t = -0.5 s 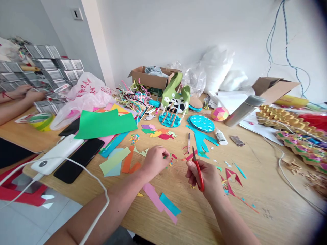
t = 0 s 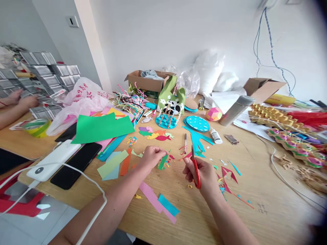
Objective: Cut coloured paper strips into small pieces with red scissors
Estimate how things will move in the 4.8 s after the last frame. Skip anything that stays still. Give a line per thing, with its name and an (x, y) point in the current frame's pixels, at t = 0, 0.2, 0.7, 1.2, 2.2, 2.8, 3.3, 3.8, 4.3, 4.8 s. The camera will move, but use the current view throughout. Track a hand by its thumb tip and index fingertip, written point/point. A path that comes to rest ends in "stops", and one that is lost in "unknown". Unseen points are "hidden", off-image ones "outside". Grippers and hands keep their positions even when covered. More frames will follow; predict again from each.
red-handled scissors: (196, 169) (193, 170) (194, 171) (195, 169) (185, 178) stops
small green paper strip: (163, 161) (176, 161) (177, 159) (175, 159) (167, 147) (168, 150) (166, 153) stops
left hand: (166, 153)/(169, 155) (171, 154)/(175, 153) (175, 158)/(175, 151) (174, 156)/(173, 158) (173, 155)/(171, 156) (174, 159)/(172, 159) (176, 160)/(175, 162) stops
right hand: (182, 159)/(187, 169) (177, 165)/(183, 167) (177, 166)/(182, 169) (179, 163)/(183, 168) (171, 171)/(178, 181) stops

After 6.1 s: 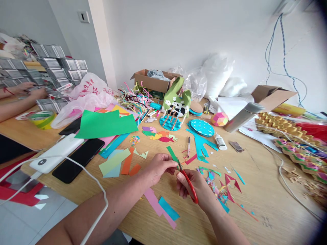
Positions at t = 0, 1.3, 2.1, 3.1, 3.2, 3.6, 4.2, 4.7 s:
small green paper strip: (172, 154) (177, 153) (179, 155) (184, 159) (184, 159) (186, 160) (187, 162) (188, 167)

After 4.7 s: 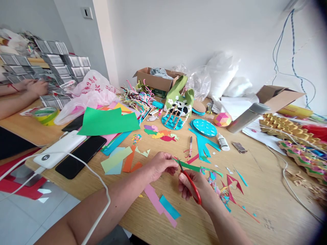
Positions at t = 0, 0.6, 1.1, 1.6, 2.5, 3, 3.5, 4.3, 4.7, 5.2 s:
small green paper strip: (190, 167) (189, 172) (189, 172) (183, 163) (181, 166) (182, 167) (182, 167) (185, 165) (182, 163) (182, 164)
left hand: (180, 166)/(178, 166) (179, 165)/(176, 165) (180, 164)/(178, 164) (176, 157)/(174, 160) (176, 160)/(174, 161) (178, 163)/(175, 165) (179, 165)/(176, 167) (182, 165)/(179, 165) stops

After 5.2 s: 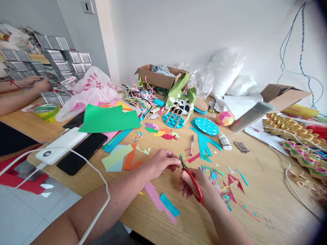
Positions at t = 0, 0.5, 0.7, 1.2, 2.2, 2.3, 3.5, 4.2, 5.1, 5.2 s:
red-handled scissors: (193, 180) (192, 180) (192, 180) (192, 180) (192, 180) (192, 180) (192, 180) (205, 176) (200, 177) (197, 178)
small green paper strip: (183, 163) (182, 165) (181, 165) (181, 162) hidden hidden hidden hidden (184, 168) (182, 170)
left hand: (182, 162)/(180, 162) (182, 162)/(179, 162) (182, 163)/(180, 163) (182, 162)/(179, 163) (182, 163)/(180, 163) (182, 162)/(180, 162) (181, 161)/(179, 161) (170, 157)/(174, 159) (181, 153)/(181, 146) (183, 157)/(184, 152)
right hand: (177, 173)/(182, 181) (178, 173)/(181, 182) (178, 173)/(182, 182) (178, 173)/(182, 183) (178, 173)/(181, 183) (178, 173)/(182, 184) (177, 174)/(183, 183) (194, 165)/(192, 176) (185, 171)/(189, 170) (183, 173)/(187, 172)

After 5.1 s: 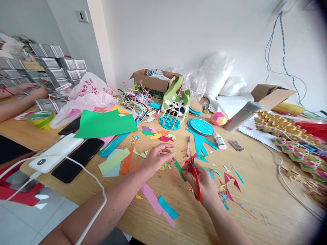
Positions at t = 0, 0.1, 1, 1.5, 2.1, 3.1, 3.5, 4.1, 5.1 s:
red-handled scissors: (196, 177) (193, 178) (199, 173) (186, 183) (189, 179) (179, 172) (181, 172) (194, 178) (189, 177)
small green paper strip: (180, 169) (178, 172) (176, 169) (174, 148) (170, 148) (169, 161) (170, 157) (176, 160) (176, 155)
left hand: (176, 155)/(176, 148) (178, 158)/(179, 153) (180, 168)/(177, 167) (174, 154)/(171, 153) (172, 153)/(170, 153) (164, 157)/(170, 155) (166, 154)/(170, 152) (178, 159)/(174, 163) (180, 157)/(177, 164)
right hand: (181, 172)/(185, 171) (179, 174)/(183, 173) (185, 164)/(187, 164) (171, 175)/(176, 187) (176, 170)/(178, 183) (180, 166)/(180, 167) (179, 165)/(180, 167) (181, 167)/(185, 170) (185, 170)/(185, 169)

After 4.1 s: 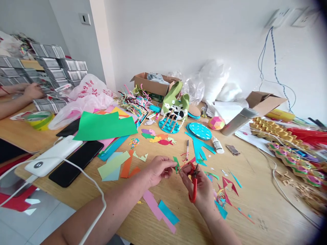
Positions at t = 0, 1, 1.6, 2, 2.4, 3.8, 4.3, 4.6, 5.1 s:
red-handled scissors: (194, 182) (189, 181) (191, 181) (190, 183) (189, 184) (186, 185) (186, 185) (186, 185) (199, 174)
small green paper strip: (177, 164) (176, 160) (171, 156) (170, 156) (170, 156) (171, 159) stops
right hand: (181, 172)/(186, 175) (185, 174)/(185, 173) (180, 173)/(184, 174) (179, 173)/(178, 185) (175, 178)/(179, 187) (173, 181)/(181, 188) (173, 181)/(181, 187) (172, 179)/(182, 187) (200, 159)/(188, 170)

